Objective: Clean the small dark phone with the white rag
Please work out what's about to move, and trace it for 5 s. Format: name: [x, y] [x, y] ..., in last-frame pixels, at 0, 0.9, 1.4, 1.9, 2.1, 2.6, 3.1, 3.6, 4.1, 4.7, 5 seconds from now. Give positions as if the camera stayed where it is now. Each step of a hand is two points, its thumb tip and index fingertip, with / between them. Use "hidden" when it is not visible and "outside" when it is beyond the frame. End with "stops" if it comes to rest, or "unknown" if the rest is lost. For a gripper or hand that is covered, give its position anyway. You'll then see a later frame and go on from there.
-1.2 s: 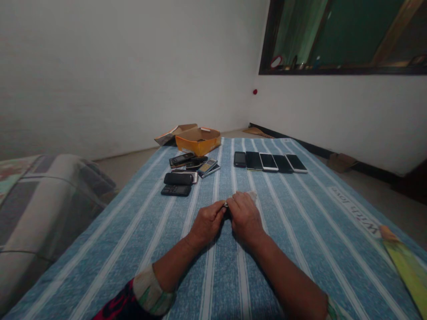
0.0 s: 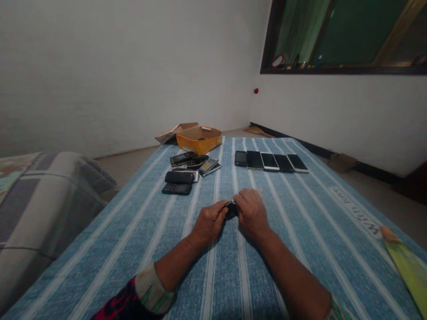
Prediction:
white rag: [258, 193] [259, 193] [244, 199] [252, 207] [250, 203] [252, 189] [230, 202] [242, 207] [227, 203] [245, 208] [230, 200]
left hand: [227, 209]/[232, 211] [227, 209]/[233, 210] [226, 209]/[231, 210] [226, 210]/[232, 211] [227, 211]/[233, 210] [230, 215]/[232, 218] [230, 208]/[231, 215] [232, 209]/[238, 204] [229, 208]/[231, 213] [232, 209]/[238, 206] [231, 208]/[235, 210]
right hand: [239, 202]/[233, 204] [239, 204]/[232, 202] [249, 200]/[239, 197] [253, 194]/[246, 189] [255, 194]/[245, 188] [233, 207]/[223, 205] [235, 204]/[224, 199] [249, 197]/[237, 186] [233, 207]/[222, 200] [251, 195]/[239, 187] [236, 204]/[225, 196]

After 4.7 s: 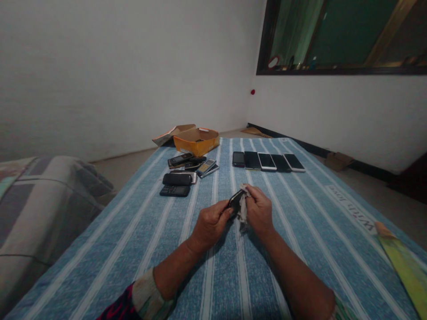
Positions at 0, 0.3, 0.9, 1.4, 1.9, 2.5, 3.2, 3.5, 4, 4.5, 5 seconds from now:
small dark phone: [235, 204] [230, 210] [233, 205] [231, 206] [231, 207] [232, 206] [223, 212] [221, 212] [231, 208] [227, 209] [233, 207]
white rag: [243, 208] [228, 201] [240, 205] [239, 206] [236, 203] [239, 206] [249, 196] [249, 197] [258, 194] [253, 195] [242, 198]
left hand: [230, 209]/[236, 207] [229, 209]/[233, 210] [229, 210]/[235, 206] [228, 209]/[233, 206] [229, 209]/[234, 207] [234, 213]/[239, 208] [224, 218]/[229, 218] [224, 217]/[228, 219] [228, 214]/[225, 221] [227, 215]/[227, 219] [227, 214]/[224, 220]
right hand: [248, 196]/[237, 187] [234, 204]/[223, 197] [245, 198]/[235, 186] [244, 199]/[234, 187] [239, 199]/[228, 191] [243, 198]/[232, 193] [228, 206]/[225, 207] [225, 209]/[222, 207] [240, 201]/[235, 203] [233, 204]/[228, 201] [244, 198]/[237, 197]

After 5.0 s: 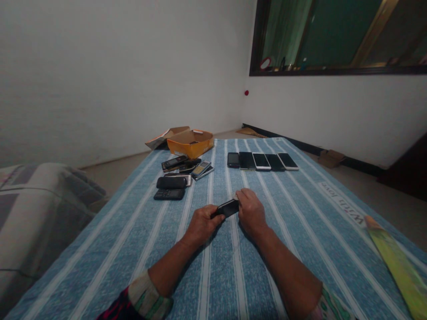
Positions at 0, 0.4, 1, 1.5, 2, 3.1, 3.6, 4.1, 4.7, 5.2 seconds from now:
small dark phone: [228, 209] [224, 211] [229, 206] [222, 215] [214, 222] [220, 212] [223, 204] [222, 203] [219, 200] [218, 199]
white rag: [238, 199] [248, 194] [243, 206] [220, 206] [212, 213] [220, 204] [232, 217] stops
left hand: [222, 216]/[220, 222] [223, 217]/[223, 220] [223, 216]/[221, 221] [223, 217]/[226, 219] [219, 219]/[219, 220] [221, 214]/[220, 220] [221, 212]/[217, 221] [221, 210]/[219, 218] [219, 205]/[218, 211] [217, 203]/[217, 210]
right hand: [239, 199]/[232, 198] [230, 205]/[225, 206] [248, 197]/[238, 191] [226, 207]/[218, 204] [218, 212]/[210, 212] [224, 206]/[215, 201] [235, 203]/[228, 207] [235, 205]/[225, 203] [233, 204]/[225, 203] [233, 203]/[225, 199]

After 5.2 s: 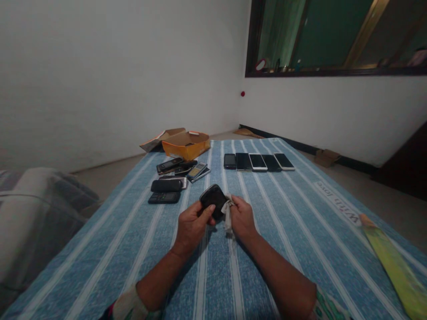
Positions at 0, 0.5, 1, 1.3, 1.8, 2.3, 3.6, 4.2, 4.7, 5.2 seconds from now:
small dark phone: [214, 202] [217, 211] [218, 207] [216, 217] [220, 209] [218, 206] [216, 218] [222, 215] [217, 219] [220, 215]
white rag: [228, 217] [227, 213] [228, 215] [218, 216] [232, 214] [231, 219] [227, 227] [244, 222] [227, 226] [233, 220]
left hand: [213, 207]/[213, 213] [219, 214]/[217, 225] [219, 213]/[216, 224] [219, 217]/[219, 224] [221, 214]/[219, 225] [219, 213]/[219, 216] stops
right hand: [230, 205]/[222, 202] [231, 203]/[219, 193] [229, 199]/[220, 195] [220, 211]/[209, 205] [227, 198]/[222, 194] [225, 201]/[222, 204] [224, 214]/[223, 217] [235, 206]/[236, 214] [223, 214]/[222, 216] [230, 207]/[225, 209]

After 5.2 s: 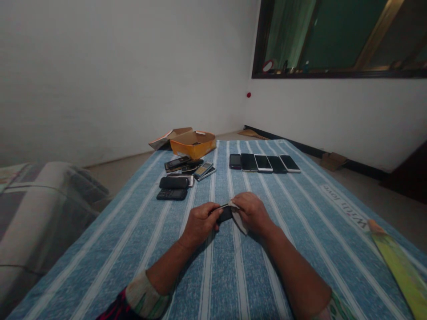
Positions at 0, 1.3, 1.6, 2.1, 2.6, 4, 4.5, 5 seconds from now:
white rag: [238, 219] [241, 210] [243, 207] [257, 203] [252, 199] [252, 199] stops
right hand: [236, 206]/[230, 207] [246, 197]/[238, 197] [250, 195]/[241, 191] [234, 208]/[229, 211] [231, 205]/[224, 205] [229, 209]/[227, 212] [225, 208]/[222, 211] [228, 208]/[225, 209]

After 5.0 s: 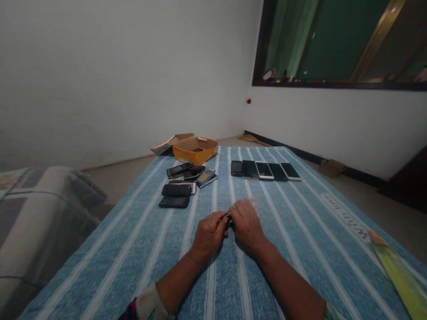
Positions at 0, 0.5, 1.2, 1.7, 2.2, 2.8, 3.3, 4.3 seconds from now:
left hand: [226, 218]/[231, 216] [223, 218]/[227, 218] stops

